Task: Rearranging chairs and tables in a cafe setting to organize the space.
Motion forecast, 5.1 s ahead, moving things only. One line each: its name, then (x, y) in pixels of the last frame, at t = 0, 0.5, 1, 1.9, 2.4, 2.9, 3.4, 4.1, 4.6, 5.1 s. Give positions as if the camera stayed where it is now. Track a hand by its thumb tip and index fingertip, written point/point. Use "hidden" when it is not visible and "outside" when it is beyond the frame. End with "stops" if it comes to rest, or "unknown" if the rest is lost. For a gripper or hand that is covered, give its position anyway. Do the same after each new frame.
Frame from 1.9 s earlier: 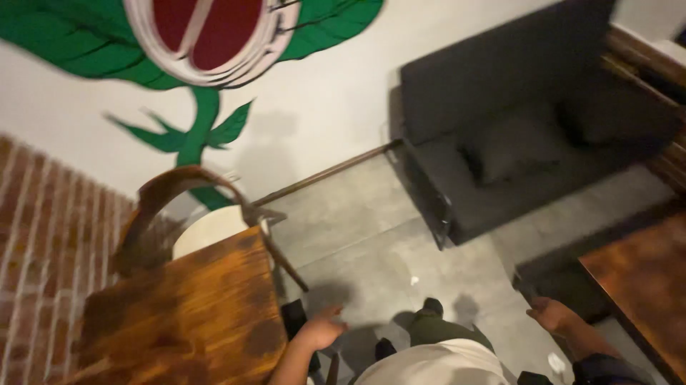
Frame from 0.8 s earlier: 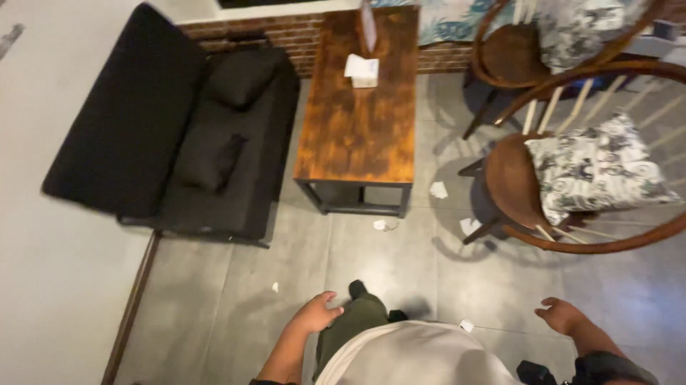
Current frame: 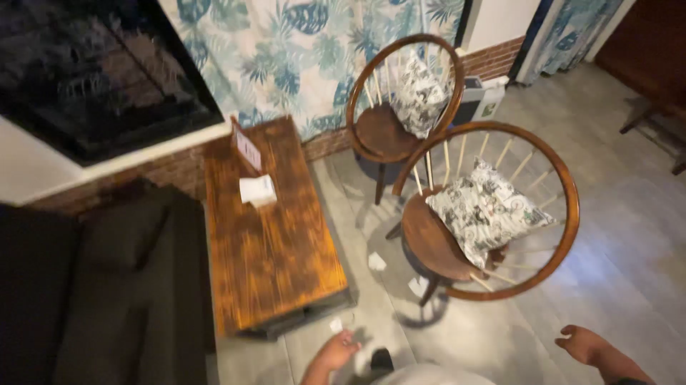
wooden spindle chair with open curved back: (466, 230) (472, 204) (482, 198) (482, 203) (480, 190) (472, 200) (468, 205) (455, 210) (495, 242) (531, 282)
right hand: (552, 345)/(557, 337) (538, 264)/(534, 259) (573, 199)/(557, 188) (533, 144)/(529, 128) (515, 126)/(504, 108) (505, 136)/(493, 117) (471, 143)/(466, 140) (458, 143)/(455, 145) (519, 171)/(510, 168) (575, 196)/(559, 196)

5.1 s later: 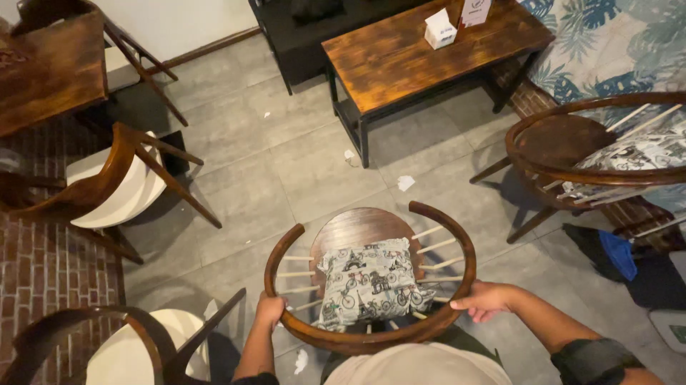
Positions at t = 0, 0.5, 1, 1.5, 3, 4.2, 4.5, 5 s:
white bicycle-print cushion: (370, 283) (379, 283) (374, 281) (365, 288) (360, 274) (564, 169) (545, 156) (529, 95)
left hand: (285, 297)/(280, 293) (346, 318)/(341, 279) (333, 314)/(329, 290) (321, 315)/(319, 300) (343, 229)/(343, 221) (521, 124)/(518, 119) (499, 165)/(477, 121) (494, 113)/(490, 63)
right hand: (452, 303)/(461, 305) (463, 305)/(476, 285) (455, 310)/(477, 293) (476, 341)/(488, 318) (562, 346)/(565, 320) (634, 183)/(617, 168) (591, 141)/(578, 133) (559, 88)/(547, 83)

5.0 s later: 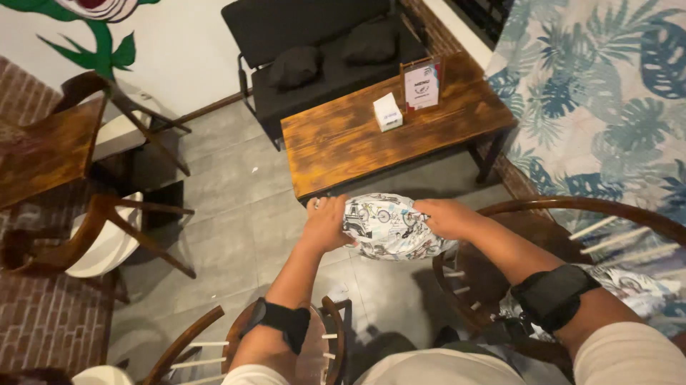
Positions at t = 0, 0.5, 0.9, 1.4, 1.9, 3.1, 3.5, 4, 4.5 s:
white bicycle-print cushion: (394, 227) (364, 175) (351, 112) (350, 118) (350, 131) (342, 154) stops
white bicycle-print cushion: (600, 299) (600, 299) (600, 299) (600, 299) (600, 299) (560, 310) (570, 317) (560, 302) (490, 227)
left hand: (355, 247)/(348, 197) (344, 182)/(341, 161) (336, 128)/(334, 113) (337, 145)/(334, 133) (342, 168)/(335, 160) (380, 199)/(379, 187) (383, 210)/(381, 197) (392, 211)/(388, 199) (386, 198)/(383, 188)
right hand: (427, 221)/(416, 214) (476, 196)/(476, 186) (529, 196)/(531, 194) (524, 200)/(527, 196) (535, 220)/(547, 218) (557, 312)/(572, 317) (565, 306)/(576, 313) (565, 283)/(570, 290) (508, 224)/(517, 232)

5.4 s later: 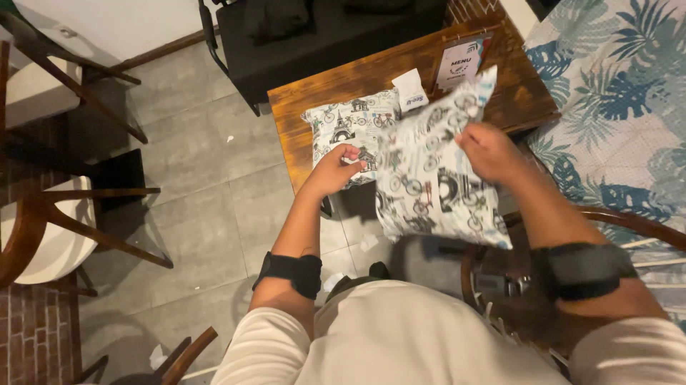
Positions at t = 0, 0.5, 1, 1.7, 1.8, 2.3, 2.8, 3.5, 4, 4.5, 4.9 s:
white bicycle-print cushion: (439, 171) (391, 96) (373, 90) (366, 98) (367, 98) (367, 91) (354, 91) (352, 87) (350, 82) (346, 104) (346, 104)
left hand: (364, 165)/(358, 155) (353, 137)/(343, 125) (336, 105)/(324, 98) (340, 93)/(329, 86) (339, 91)/(327, 86) (342, 85)/(328, 83) (329, 88)/(304, 86) (329, 97)/(308, 87) (337, 107)/(317, 98) (358, 137)/(339, 125) (382, 159)/(365, 143)
right hand: (457, 139)/(466, 146) (412, 59)/(416, 67) (398, 55)/(402, 62) (394, 70)/(396, 60) (393, 67)/(397, 57) (375, 61)/(391, 51) (367, 66)/(382, 50) (380, 77)/(392, 55) (394, 90)/(406, 66) (413, 126)/(427, 102) (456, 154)/(470, 133)

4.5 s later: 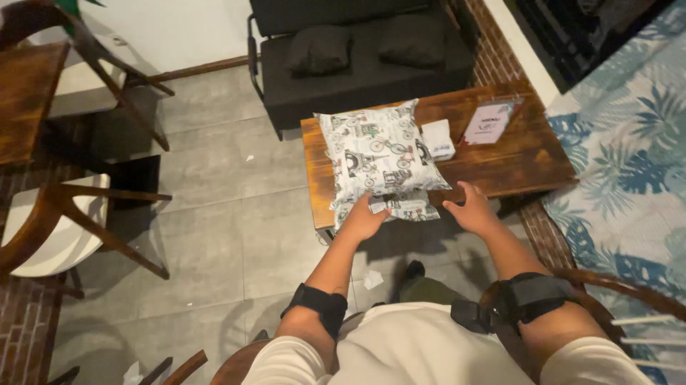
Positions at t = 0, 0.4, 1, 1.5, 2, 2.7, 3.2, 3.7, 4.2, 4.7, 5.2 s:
wooden spindle chair with hoop back: (600, 315) (600, 315) (600, 315) (600, 315) (600, 315) (600, 315) (600, 315) outside outside outside outside
left hand: (388, 210)/(368, 193) (411, 235)/(393, 214) (443, 299)/(426, 270) (479, 383)/(449, 339) outside outside outside outside outside outside outside
right hand: (445, 203)/(460, 180) (488, 239)/(503, 218) (539, 343)/(559, 331) outside outside outside outside outside outside outside outside

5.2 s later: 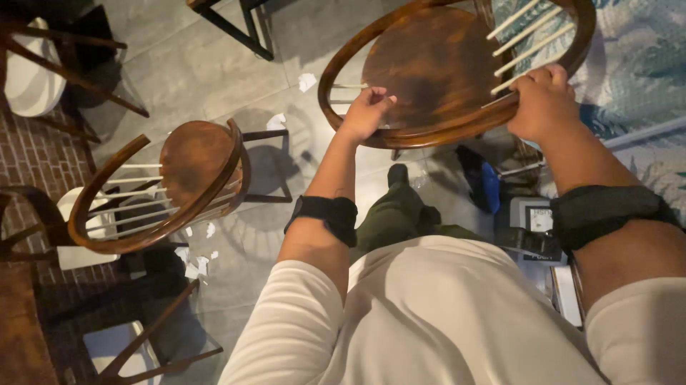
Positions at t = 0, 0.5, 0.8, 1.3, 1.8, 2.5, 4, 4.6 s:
wooden spindle chair with hoop back: (442, 70) (440, 67) (440, 75) (441, 83) (436, 98) (438, 97) (447, 100) (455, 102)
left hand: (393, 99)/(386, 93) (422, 119)/(414, 110) (406, 158)/(404, 141) (384, 156)/(391, 147) (373, 161)/(385, 153) (388, 166)/(402, 150) (414, 170)/(416, 143) (477, 154)/(478, 136)
right hand: (515, 121)/(513, 91) (509, 113)/(511, 85) (508, 122)/(513, 92) (497, 144)/(506, 111) (472, 171)/(488, 138) (483, 167)/(501, 136) (488, 180)/(510, 141) (466, 195)/(471, 177)

